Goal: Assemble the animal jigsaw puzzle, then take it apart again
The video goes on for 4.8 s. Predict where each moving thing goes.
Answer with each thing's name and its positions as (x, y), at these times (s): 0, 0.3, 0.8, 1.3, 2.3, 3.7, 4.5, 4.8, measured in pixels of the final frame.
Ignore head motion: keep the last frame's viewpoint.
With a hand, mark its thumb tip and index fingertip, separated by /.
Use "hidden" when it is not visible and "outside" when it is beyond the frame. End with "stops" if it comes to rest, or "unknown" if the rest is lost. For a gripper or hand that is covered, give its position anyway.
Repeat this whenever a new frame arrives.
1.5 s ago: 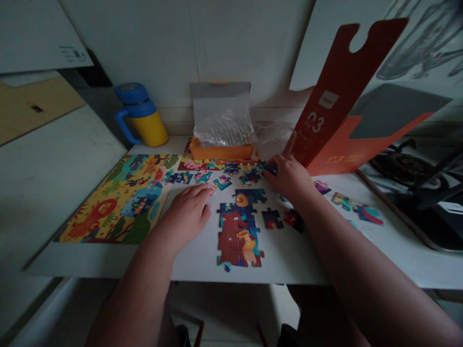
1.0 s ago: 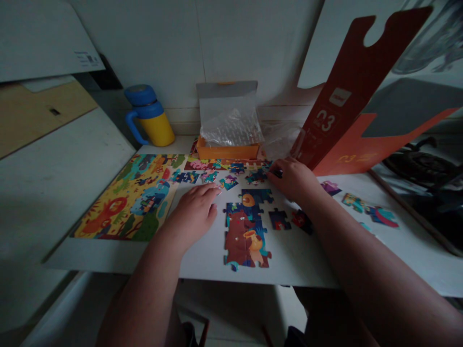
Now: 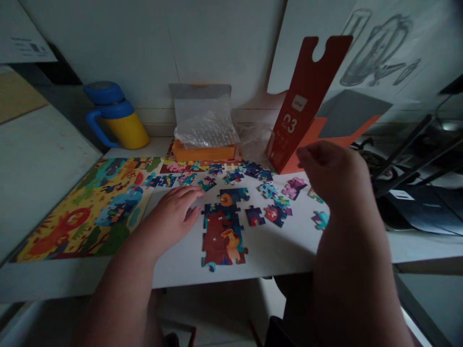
dark blue puzzle piece with small red patch: (255, 216) (255, 216) (255, 216) (255, 216) (255, 216) (257, 217) (246, 213) (220, 219)
puzzle piece with red fox face: (275, 215) (275, 215) (275, 215) (274, 217) hidden (308, 209) stops
left hand: (199, 206)/(205, 197) (201, 207)/(207, 201) (201, 208)/(205, 203) (200, 208)/(205, 202) (202, 209)/(207, 204) (202, 210)/(207, 206) (205, 208)/(209, 208) (214, 218)/(207, 225)
right hand: (300, 153)/(299, 160) (319, 201)/(326, 195) (282, 228)/(287, 208) (279, 226)/(285, 218) (275, 220)/(271, 208) (261, 226)/(263, 212) (255, 218)/(256, 213) (228, 224)/(228, 217)

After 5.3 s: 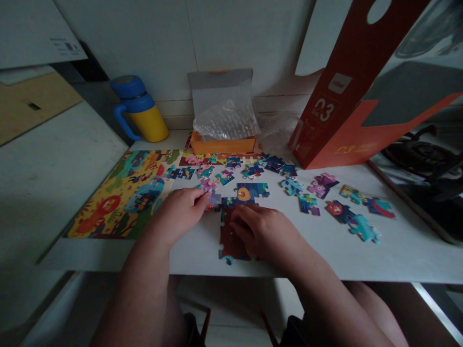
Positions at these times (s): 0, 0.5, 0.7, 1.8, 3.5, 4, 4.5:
left hand: (210, 195)/(202, 210) (211, 197)/(202, 209) (211, 199)/(201, 211) (213, 210)/(215, 196) (199, 194)/(191, 188) (199, 193)/(191, 189) (202, 191)/(196, 186)
right hand: (236, 223)/(236, 225) (235, 224)/(236, 225) (236, 224)/(236, 226) (235, 224)/(235, 225) (235, 225)/(235, 224) (331, 208)/(343, 205) (333, 208)/(351, 214)

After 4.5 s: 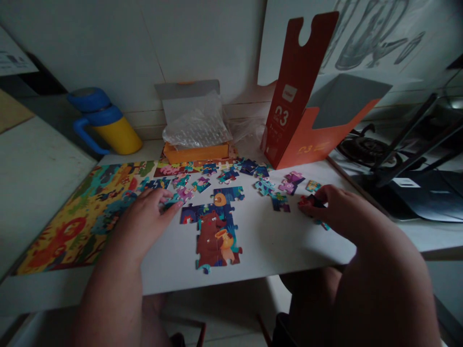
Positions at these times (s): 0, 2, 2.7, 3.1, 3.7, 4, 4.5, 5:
puzzle piece with red fox face: (310, 203) (185, 230) (186, 232) stops
puzzle piece with red tail and teal bush: hidden (342, 191) (282, 184) (213, 220) (187, 242) (185, 243) (177, 265) (184, 261)
left hand: (177, 202)/(171, 198) (187, 223)/(177, 233) (193, 226)/(181, 229) (191, 221)/(183, 224) (192, 235)/(188, 239) (191, 230)/(192, 234) (195, 257)/(196, 248) (189, 247)/(194, 243)
right hand: (302, 204)/(317, 207) (333, 193)/(352, 189) (282, 187)/(291, 180) (222, 224)/(223, 218) (192, 249)/(206, 242) (196, 242)/(202, 245) (208, 238)/(208, 242) (204, 248)/(204, 252)

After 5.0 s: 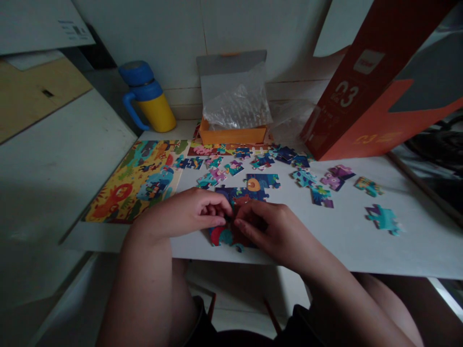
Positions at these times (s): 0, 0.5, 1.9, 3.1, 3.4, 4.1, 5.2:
puzzle piece with red tail and teal bush: (223, 234) (227, 219) (221, 237) (221, 237) (222, 237) (220, 236) (228, 231)
left hand: (225, 223)/(229, 220) (221, 217)/(225, 214) (227, 229)/(230, 221) (223, 220)/(217, 211) (223, 213)/(218, 211) (220, 211)/(219, 211) (225, 207)/(217, 210)
right hand: (241, 227)/(240, 230) (240, 232)/(238, 225) (254, 247)/(248, 236) (253, 247)/(247, 235) (237, 250)/(238, 234) (226, 249)/(224, 234) unknown

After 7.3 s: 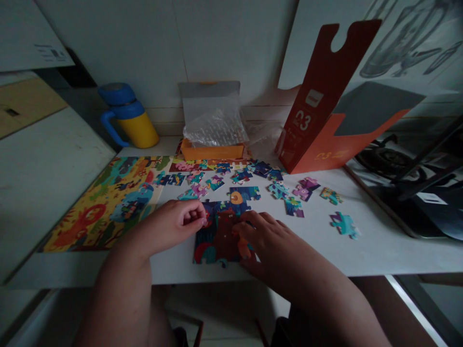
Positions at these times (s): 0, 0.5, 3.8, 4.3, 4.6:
left hand: (208, 221)/(203, 224) (199, 209)/(197, 213) (186, 202)/(177, 200) (179, 197)/(173, 194) (179, 197)/(175, 196)
right hand: (249, 252)/(235, 233) (264, 239)/(254, 218) unknown

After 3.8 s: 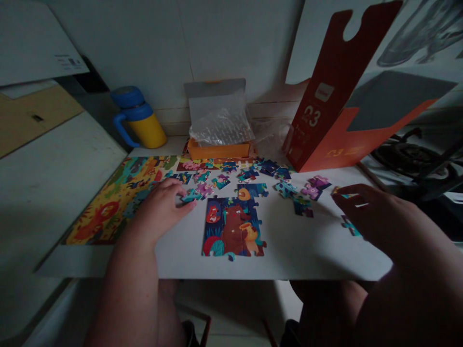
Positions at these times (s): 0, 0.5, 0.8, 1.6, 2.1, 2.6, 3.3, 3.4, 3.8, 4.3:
navy blue puzzle piece: (269, 168) (269, 168) (269, 166) (279, 190) (279, 190) (279, 190) (279, 190) (279, 190) (279, 190) (281, 185)

